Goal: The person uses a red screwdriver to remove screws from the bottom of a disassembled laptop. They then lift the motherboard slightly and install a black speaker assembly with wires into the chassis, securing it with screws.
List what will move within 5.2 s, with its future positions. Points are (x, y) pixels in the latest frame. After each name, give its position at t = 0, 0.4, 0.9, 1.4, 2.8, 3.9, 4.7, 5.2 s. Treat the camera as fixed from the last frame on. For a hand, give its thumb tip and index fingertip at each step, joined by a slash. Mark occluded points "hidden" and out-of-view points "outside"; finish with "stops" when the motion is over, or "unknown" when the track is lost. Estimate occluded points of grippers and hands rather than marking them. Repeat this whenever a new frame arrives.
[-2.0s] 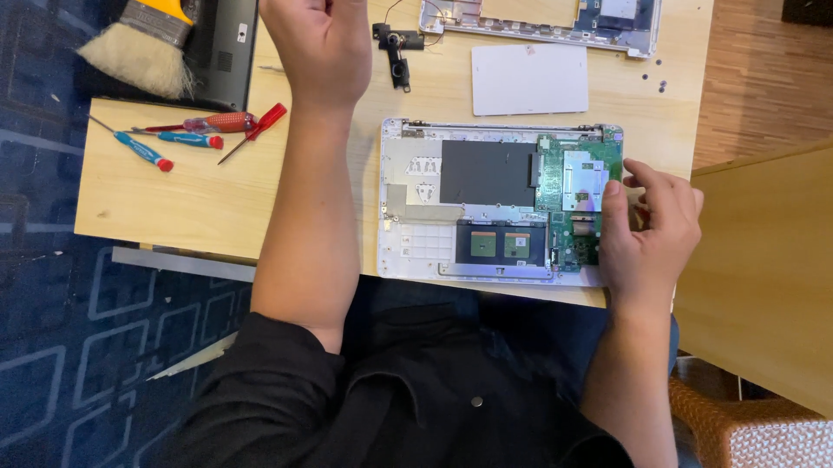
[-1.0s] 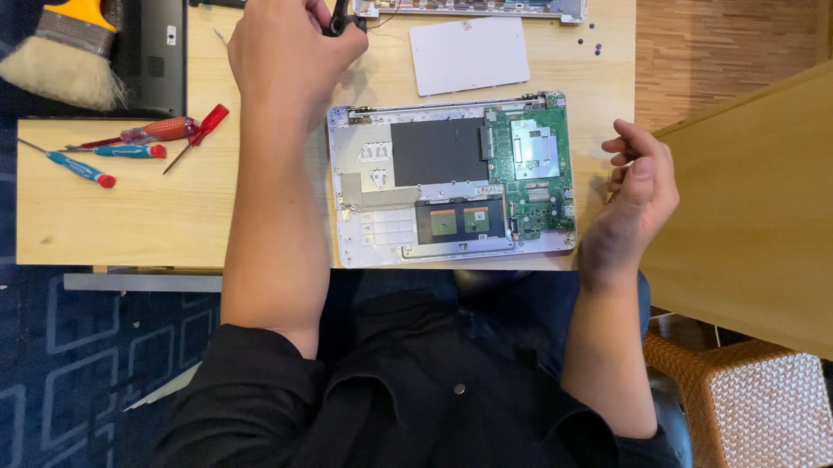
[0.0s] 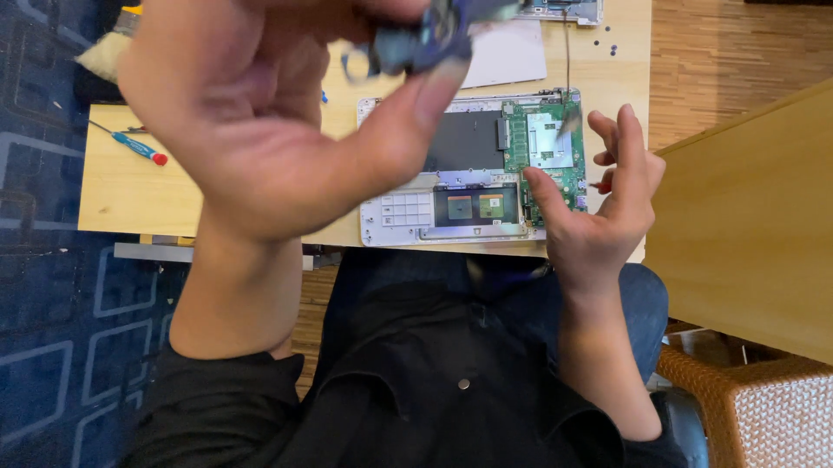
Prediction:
black wired speaker assembly: (367, 150) (361, 205) (367, 226) (367, 226) (416, 272) (463, 298) (462, 265) (439, 206)
right hand: (533, 167)/(614, 121) (566, 234)/(566, 215) (571, 232)/(556, 215) (552, 234)/(549, 214) (558, 244)/(583, 246) (472, 302)/(500, 229) (477, 289)/(488, 259) (562, 233)/(572, 229)

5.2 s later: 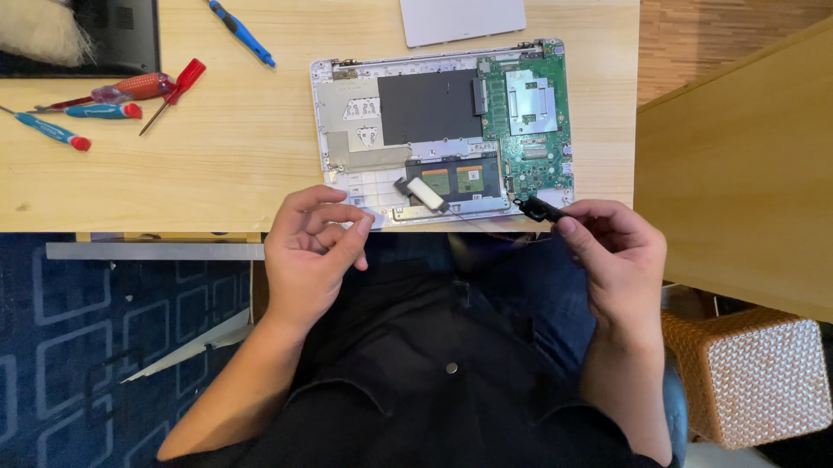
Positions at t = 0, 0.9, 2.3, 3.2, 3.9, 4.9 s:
black wired speaker assembly: (423, 194) (411, 204) (569, 216) (524, 275) (468, 220) (446, 205)
left hand: (366, 225)/(343, 201) (400, 213)/(396, 197) (351, 216)/(350, 212) (442, 296)/(453, 291) (390, 240)/(391, 221) (373, 219)/(379, 198)
right hand: (558, 218)/(568, 213) (578, 234)/(591, 217) (555, 221)/(575, 192) (641, 259)/(693, 239) (571, 195)/(594, 177) (552, 189)/(563, 182)

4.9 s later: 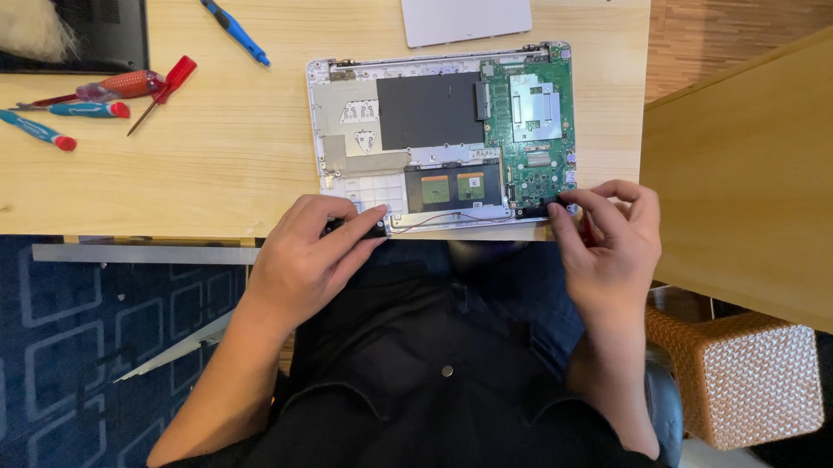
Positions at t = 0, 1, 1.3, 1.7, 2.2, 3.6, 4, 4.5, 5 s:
slim red screwdriver: hidden hidden hidden hidden hidden hidden hidden (643, 204) (620, 196)
left hand: (376, 232)/(382, 211) (362, 236)/(361, 222) (361, 232)/(363, 220) (291, 171)/(286, 157) (282, 166)/(280, 155) (294, 159)/(289, 146) stops
right hand: (559, 202)/(570, 195) (572, 217)/(592, 198) (595, 199)/(609, 187) (634, 21)/(629, 20) (618, 4)/(618, 16) (586, 202)/(587, 197) (628, 212)/(629, 194) (669, 200)/(664, 203) (635, 185)/(631, 194)

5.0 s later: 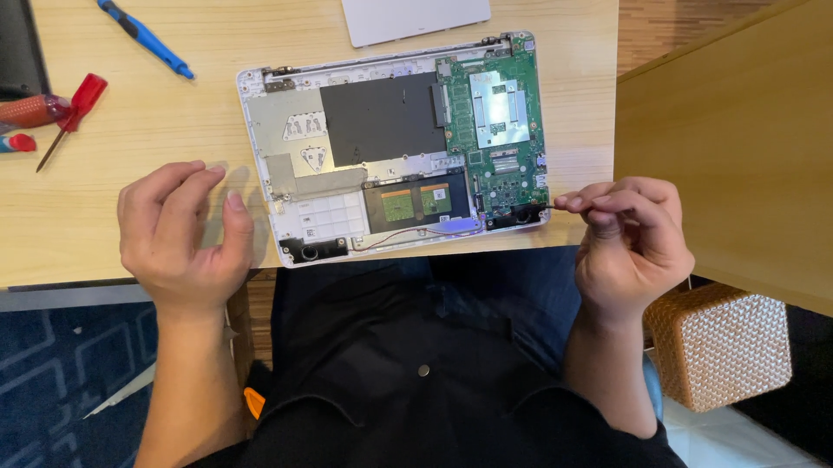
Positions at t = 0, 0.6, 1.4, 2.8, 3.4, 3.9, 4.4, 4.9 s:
slim red screwdriver: (586, 209) (583, 210) (578, 211) (595, 215) (584, 214) (586, 189) outside outside
right hand: (601, 198)/(598, 207) (570, 203)/(588, 190) (582, 211)/(597, 196) (561, 204)/(597, 218) (583, 209)/(570, 208) (597, 171)/(598, 170) outside outside

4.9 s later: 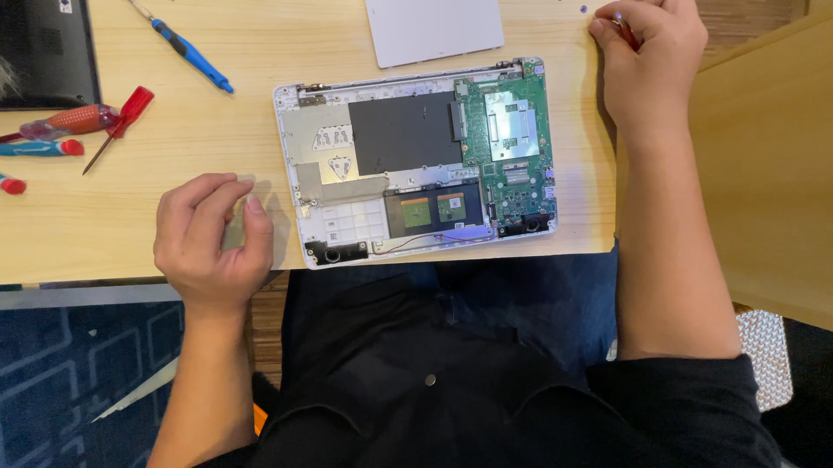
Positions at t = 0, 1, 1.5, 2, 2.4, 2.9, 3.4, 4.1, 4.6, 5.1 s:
slim red screwdriver: (625, 30) hidden hidden hidden hidden hidden hidden hidden hidden (557, 247)
left hand: (246, 195)/(246, 186) (254, 193)/(252, 185) (253, 193)/(252, 185) (254, 193)/(252, 184) (256, 191)/(255, 183) (256, 190)/(255, 182) (252, 190)/(252, 181) (255, 192)/(252, 183) (255, 194)/(254, 185) (483, 258)/(494, 230)
right hand: (600, 21)/(598, 19) (519, 239)/(539, 222) (507, 237)/(511, 229) (564, 251)/(557, 235) (530, 265)/(542, 256) (524, 256)/(521, 243) (509, 238)/(516, 232) (511, 243)/(509, 232) (568, 255)/(557, 232) (568, 259)/(567, 248)

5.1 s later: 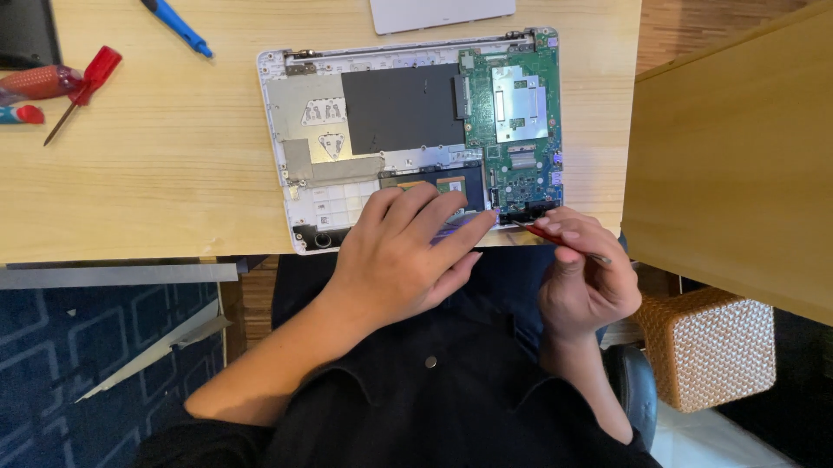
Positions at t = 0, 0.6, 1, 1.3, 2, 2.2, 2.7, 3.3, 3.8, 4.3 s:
slim red screwdriver: (552, 237) (542, 232) (540, 231) (541, 229) (539, 203) (534, 196) (540, 205) (538, 210) (541, 212) (546, 222)
right hand: (563, 251)/(562, 238) (550, 239)/(547, 231) (548, 238)/(546, 229) (552, 232)/(550, 227) (549, 196)/(538, 199) (542, 189)/(535, 191) (558, 199)/(553, 198) (549, 204)/(542, 204) (553, 207)/(545, 204) (556, 217)/(549, 214)

